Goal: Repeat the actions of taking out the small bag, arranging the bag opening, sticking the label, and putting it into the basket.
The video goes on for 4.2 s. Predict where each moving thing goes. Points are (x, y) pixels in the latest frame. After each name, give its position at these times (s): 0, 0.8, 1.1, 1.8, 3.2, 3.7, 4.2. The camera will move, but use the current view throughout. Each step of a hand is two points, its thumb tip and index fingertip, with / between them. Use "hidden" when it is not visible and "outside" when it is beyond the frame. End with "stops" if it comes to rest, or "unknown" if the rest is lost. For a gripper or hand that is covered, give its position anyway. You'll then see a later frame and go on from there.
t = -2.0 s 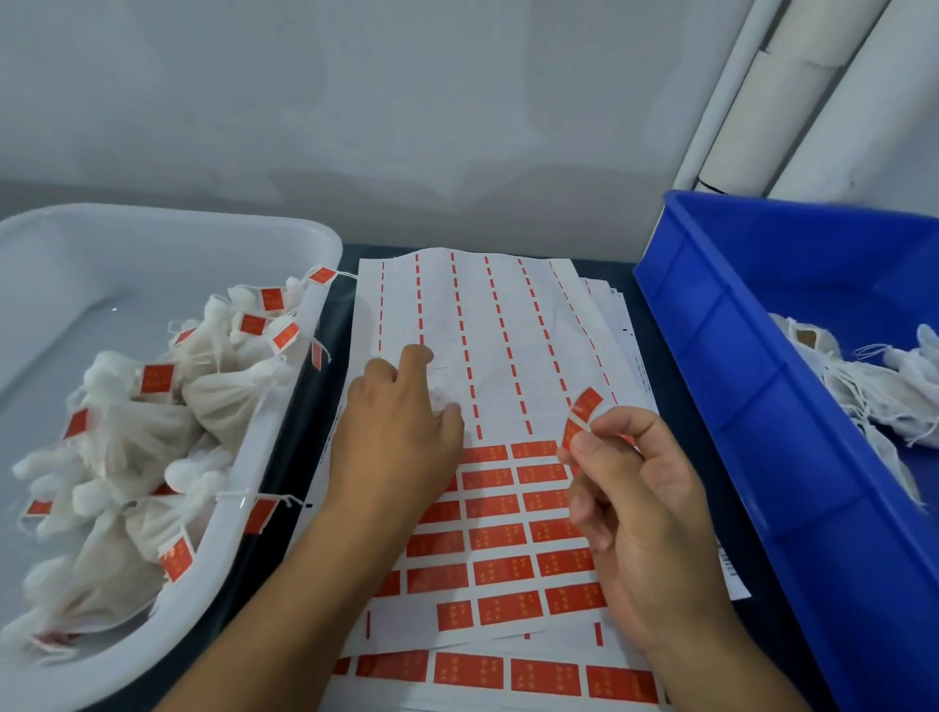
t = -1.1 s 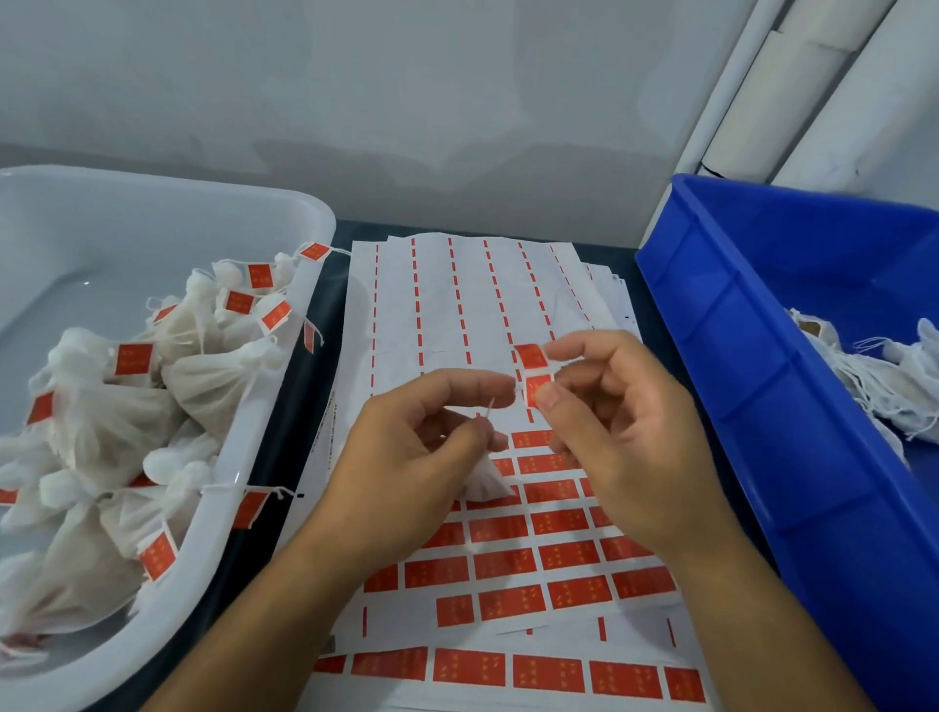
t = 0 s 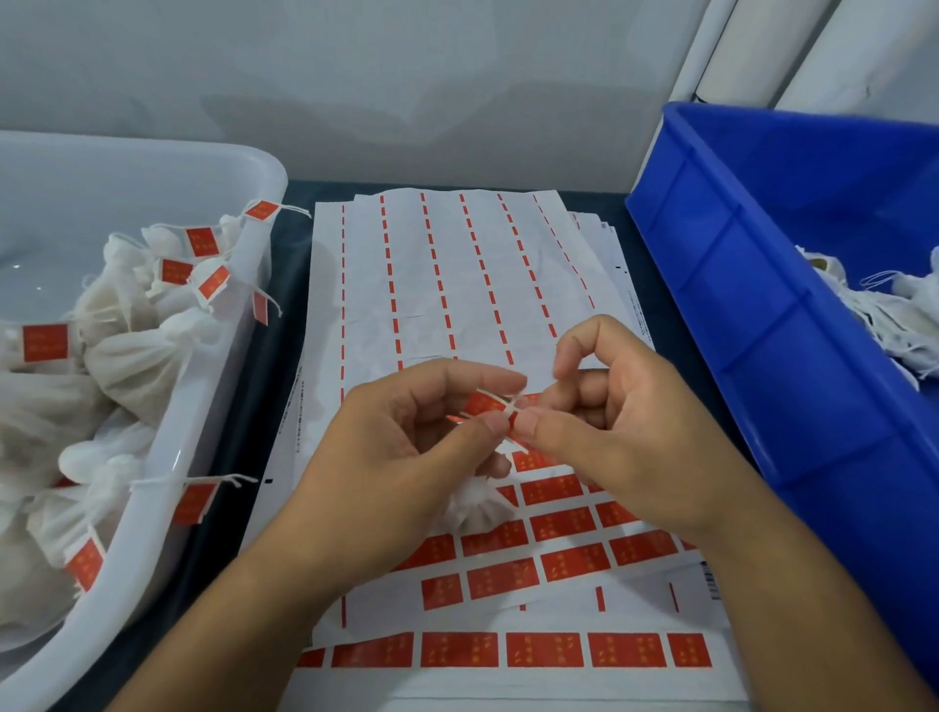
small white drawstring bag: (475, 506) (472, 502) (482, 489) (486, 484) (170, 228) (16, 296) outside
red sticker label: (491, 407) (484, 399) (505, 385) (512, 375) (186, 96) (112, 237) outside
left hand: (503, 416)/(526, 381) (507, 409)/(489, 328) (517, 407)/(487, 315) (512, 387)/(509, 366) (462, 350)/(359, 286) unknown
right hand: (518, 419)/(539, 366) (509, 388)/(512, 393) (521, 370)/(516, 376) (519, 363)/(562, 355) (120, 18)/(107, 44) (70, 223)/(79, 234) unknown

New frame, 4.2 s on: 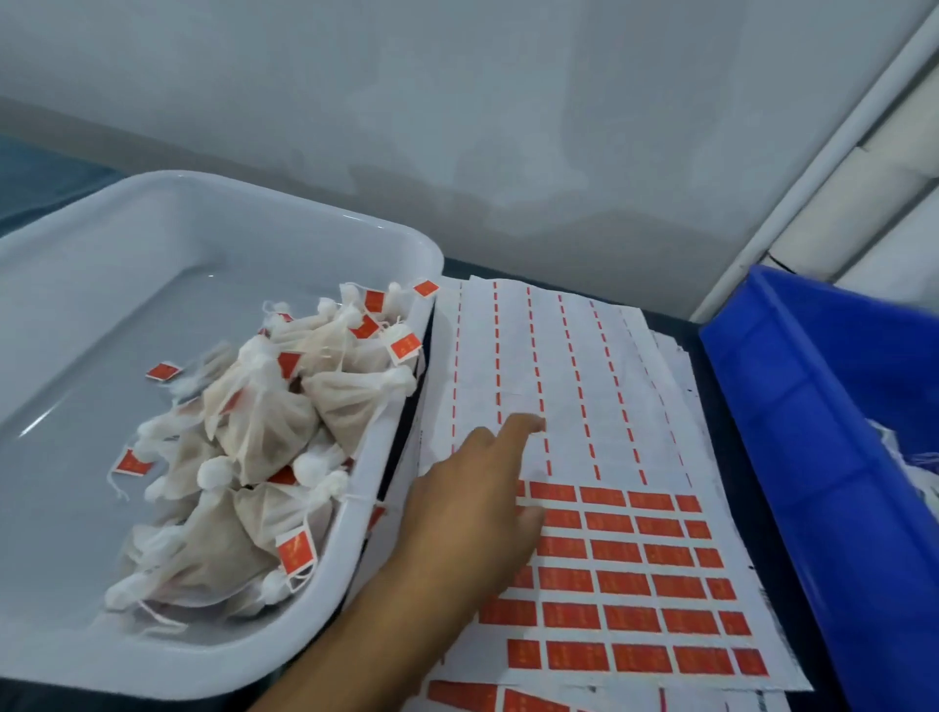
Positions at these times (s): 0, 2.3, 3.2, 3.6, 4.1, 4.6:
small white drawstring bag: hidden hidden outside (849, 494) (567, 452) (578, 508)

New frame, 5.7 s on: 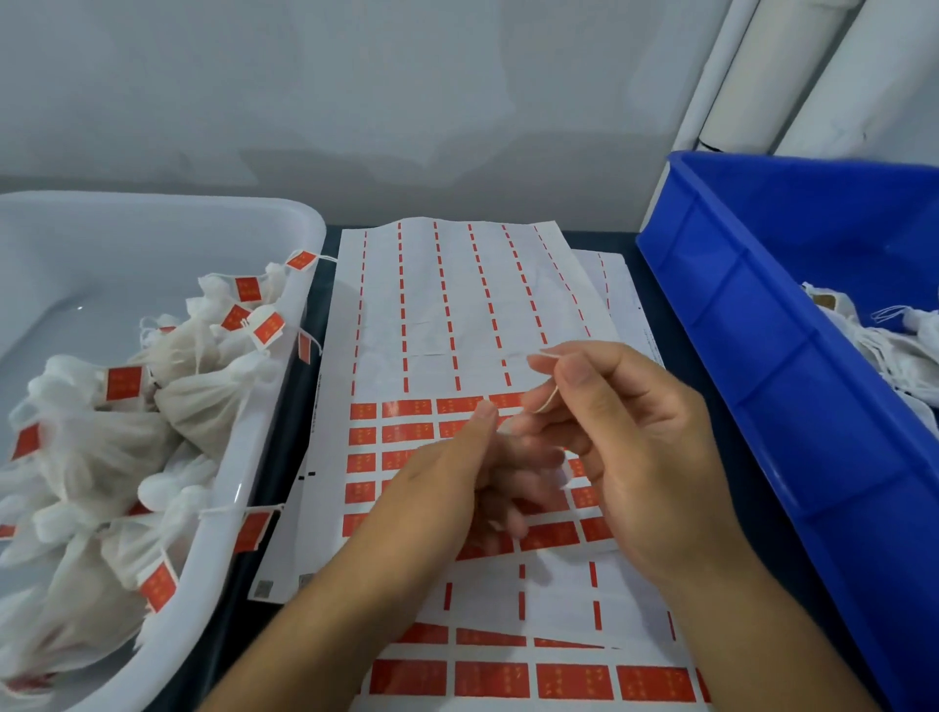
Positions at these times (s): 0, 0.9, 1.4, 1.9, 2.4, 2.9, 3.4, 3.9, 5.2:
small white drawstring bag: (525, 448) (484, 412) (498, 443) (512, 474) (524, 478) (541, 444) (540, 440) (530, 438) (524, 447)
left hand: (495, 402)/(557, 466) (490, 396)/(502, 447) (526, 449)/(549, 487) (474, 431)/(504, 460) (467, 409)/(499, 456) (512, 482)/(522, 496) (529, 432)/(552, 432) (505, 404)/(510, 412) (503, 427)/(488, 407)
right hand: (576, 367)/(534, 361) (543, 371)/(514, 391) (500, 429)/(473, 423) (510, 453)/(508, 431) (504, 490)/(473, 439) (512, 445)/(500, 429) (537, 406)/(517, 408) (525, 396)/(497, 411) (510, 410)/(487, 425)

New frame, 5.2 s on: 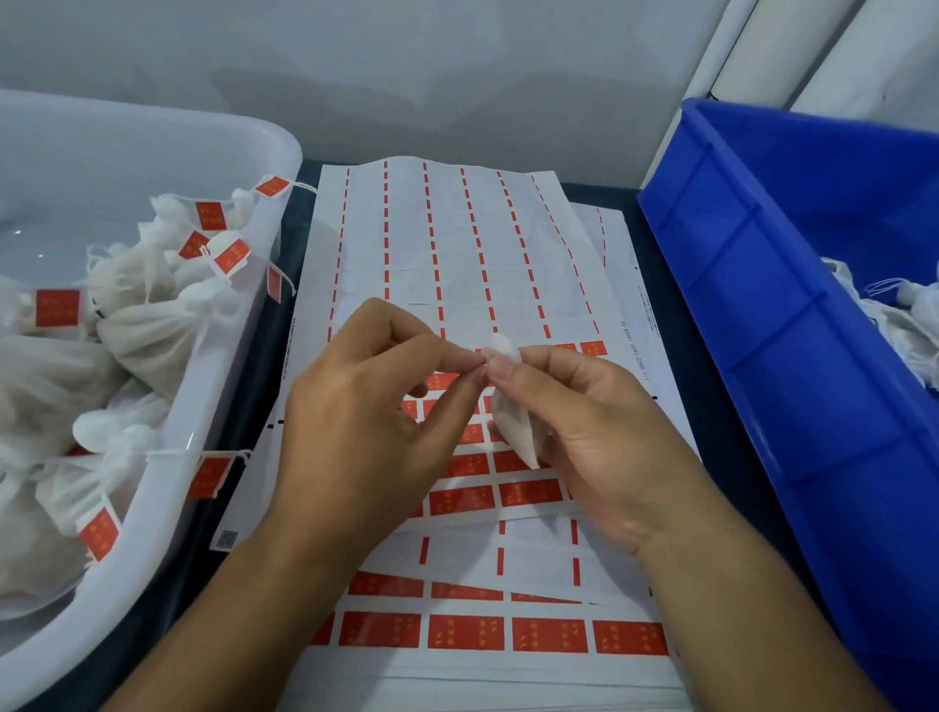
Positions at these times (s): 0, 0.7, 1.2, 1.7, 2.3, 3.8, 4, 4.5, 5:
small white drawstring bag: (512, 401) (511, 425) (500, 433) (506, 411) (513, 397) (523, 393) stops
red sticker label: (403, 512) (403, 512) (403, 512) (403, 512) (403, 512) (403, 512) (403, 512) (420, 502) (435, 493)
white sheet of red labels: (455, 323) (455, 323) (455, 323) (455, 323) (455, 323) (452, 337) stops
left hand: (491, 378)/(476, 357) (433, 379)/(434, 404) (415, 358)/(431, 363) (401, 320)/(404, 313) (386, 527)/(318, 410) (417, 508)/(415, 467) (421, 504)/(406, 457) (437, 514)/(398, 440) (434, 511)/(399, 442)
right hand: (501, 359)/(474, 376) (464, 410)/(482, 354) (457, 406)/(461, 388) (501, 351)/(513, 356) (515, 347)/(550, 317) (417, 507)/(425, 486) (419, 511)/(419, 491) (418, 514)/(419, 514) (439, 474)/(445, 500)

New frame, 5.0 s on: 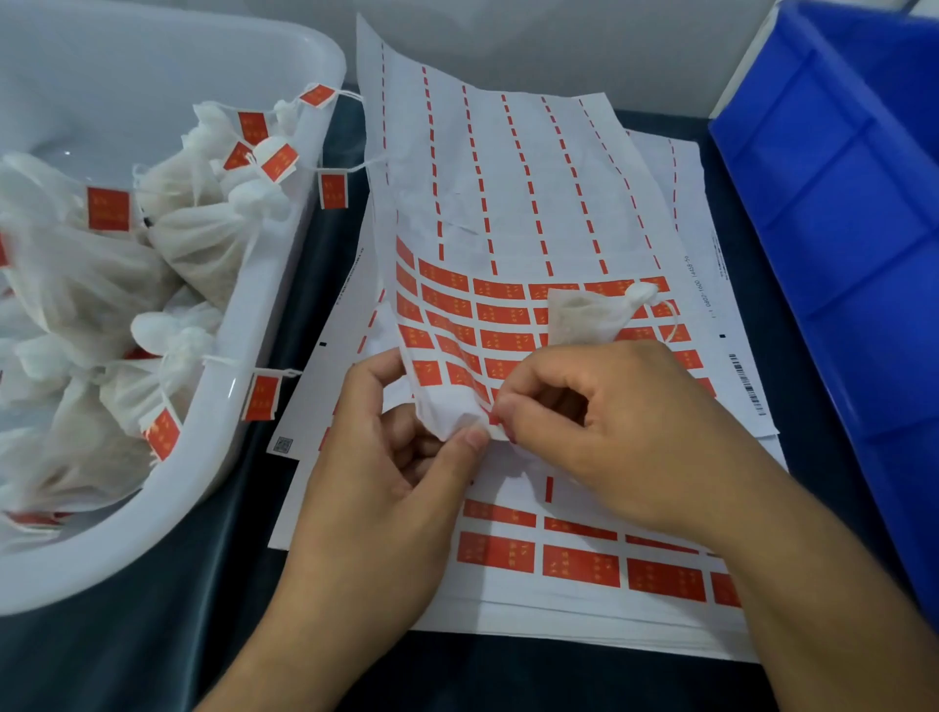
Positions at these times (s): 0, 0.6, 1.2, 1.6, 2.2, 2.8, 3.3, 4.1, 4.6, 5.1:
small white drawstring bag: (591, 316) (591, 316) (591, 316) (591, 316) (589, 349) (587, 377) (563, 366) (561, 407) (565, 405) (571, 404)
red sticker label: (496, 411) (495, 413) (535, 365) (653, 223) (788, 186) (753, 195) (670, 219) (577, 295) (574, 282) (581, 277)
white sheet of red labels: (508, 264) (506, 268) (512, 258) (519, 253) (515, 235) stops
left hand: (489, 435)/(453, 364) (498, 439)/(457, 365) (469, 425)/(456, 382) (473, 449)/(339, 262) (677, 319)/(700, 211) (646, 275)/(636, 240) (576, 275)/(615, 245) (597, 294)/(638, 274) (586, 281)/(618, 207) (610, 278)/(612, 197)
right hand: (494, 400)/(499, 427) (487, 420)/(493, 440) (548, 330)/(536, 347) (718, 211)/(695, 228) (791, 200)/(794, 201) (758, 207)/(765, 215) (683, 228)/(697, 215) (594, 299)/(660, 292) (613, 280)/(640, 249) (606, 276)/(611, 267)

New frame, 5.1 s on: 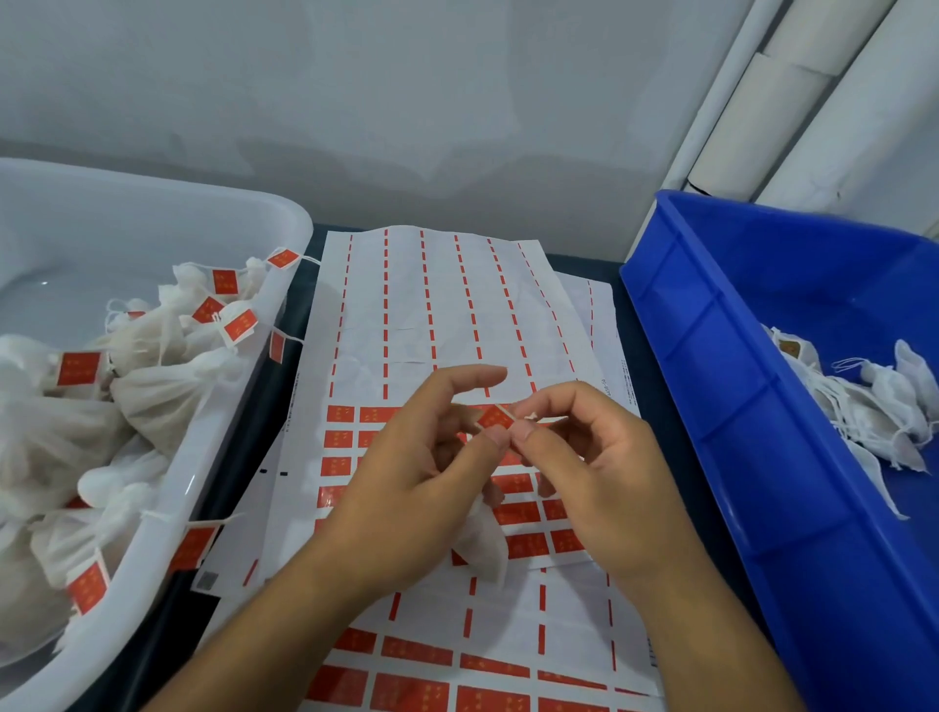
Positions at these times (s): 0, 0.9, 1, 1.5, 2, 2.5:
small white drawstring bag: (481, 542) (468, 498) (468, 499) (459, 464) (406, 338) hidden
red sticker label: (496, 420) (517, 408) (513, 406) (515, 409) (400, 238) hidden
left hand: (512, 428)/(511, 365) (516, 429)/(512, 420) (511, 422)/(506, 425) (519, 419)/(503, 401) (488, 414)/(443, 377) unknown
right hand: (512, 423)/(514, 418) (518, 414)/(541, 398) (520, 409)/(544, 382) (532, 410)/(515, 395) (399, 196)/(395, 223) unknown

